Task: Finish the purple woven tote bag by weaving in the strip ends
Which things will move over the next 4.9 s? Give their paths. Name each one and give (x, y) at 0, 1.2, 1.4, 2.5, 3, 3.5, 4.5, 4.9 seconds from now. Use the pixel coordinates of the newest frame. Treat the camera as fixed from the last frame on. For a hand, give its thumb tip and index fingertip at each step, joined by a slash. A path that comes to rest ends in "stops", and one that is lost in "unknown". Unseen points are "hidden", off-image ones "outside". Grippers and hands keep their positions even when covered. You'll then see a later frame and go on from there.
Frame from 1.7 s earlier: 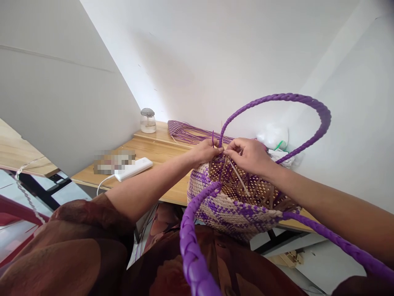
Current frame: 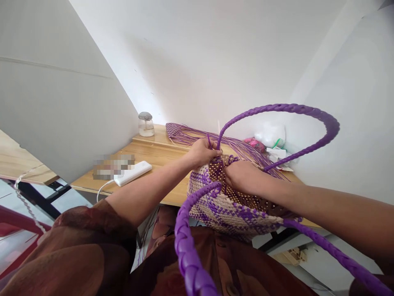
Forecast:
right hand: (227, 174)/(231, 179) (232, 157)/(230, 166) (228, 165)/(236, 173) (224, 151)/(226, 152) (227, 152)/(229, 153) stops

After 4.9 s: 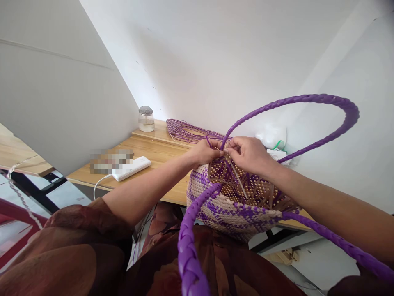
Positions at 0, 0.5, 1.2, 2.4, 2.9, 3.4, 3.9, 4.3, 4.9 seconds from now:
right hand: (228, 150)/(231, 154) (228, 150)/(230, 154) (229, 150)/(231, 153) (225, 153)/(229, 156) (225, 154)/(229, 156) (228, 159)/(225, 159) (227, 156)/(230, 154) (225, 152)/(226, 152) (224, 154)/(229, 154)

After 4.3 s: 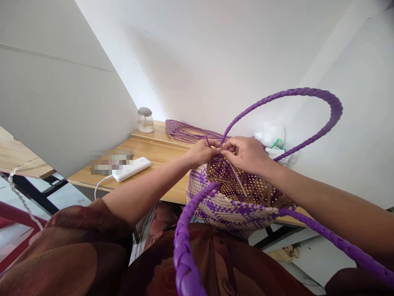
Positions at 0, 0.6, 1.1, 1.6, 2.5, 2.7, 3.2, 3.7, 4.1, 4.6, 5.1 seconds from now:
left hand: (223, 152)/(223, 153) (225, 151)/(224, 153) (223, 154)/(225, 154) (223, 155)/(225, 154) (221, 155)/(224, 155) (221, 156)/(224, 154) (225, 158)/(224, 155) (220, 163)/(226, 153) stops
right hand: (223, 151)/(225, 151) (223, 153)/(227, 154) (220, 150)/(224, 153) (221, 155)/(223, 157) (233, 154)/(229, 157) (233, 154)/(228, 157) (227, 155)/(226, 154) (227, 150)/(221, 150) (224, 152)/(224, 150) stops

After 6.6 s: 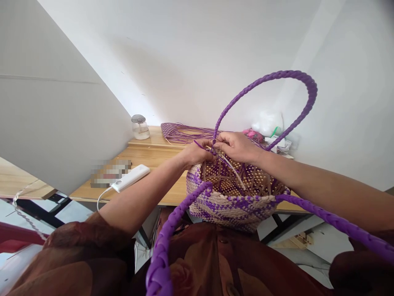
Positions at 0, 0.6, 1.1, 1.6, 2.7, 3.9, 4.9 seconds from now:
left hand: (216, 160)/(219, 150) (215, 160)/(216, 150) (220, 155)/(219, 151) (218, 157)/(220, 154) (217, 156)/(219, 153) (217, 143)/(220, 141) (217, 148)/(218, 153)
right hand: (215, 144)/(221, 148) (215, 147)/(220, 148) (219, 153)/(225, 150) (226, 156)/(222, 157) (226, 155)/(221, 157) (221, 143)/(227, 148) (223, 145)/(229, 150)

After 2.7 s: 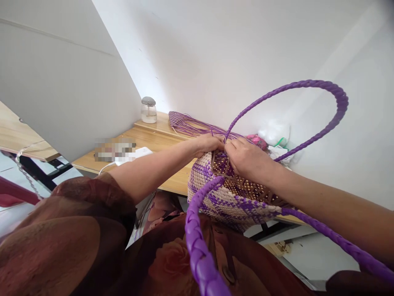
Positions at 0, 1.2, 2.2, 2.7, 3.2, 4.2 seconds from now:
purple and cream woven tote bag: (238, 189) (241, 185) (242, 186) (241, 185) (242, 187) (248, 187)
left hand: (225, 152)/(228, 149) (228, 139)/(231, 138) (227, 143)/(227, 149) (227, 141)/(229, 146) (230, 147)/(229, 152) (248, 178)/(245, 178)
right hand: (234, 152)/(229, 153) (231, 140)/(236, 146) (232, 142)/(238, 149) stops

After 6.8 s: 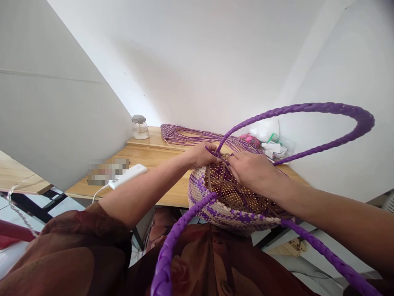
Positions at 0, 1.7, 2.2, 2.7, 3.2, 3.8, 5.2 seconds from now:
left hand: (222, 163)/(227, 159) (217, 163)/(214, 153) (213, 152)/(210, 151) unknown
right hand: (233, 164)/(231, 164) (225, 152)/(217, 148) (224, 147)/(217, 142) (223, 146)/(218, 144) (223, 147)/(215, 140) (213, 150)/(213, 151) (213, 139)/(215, 145)

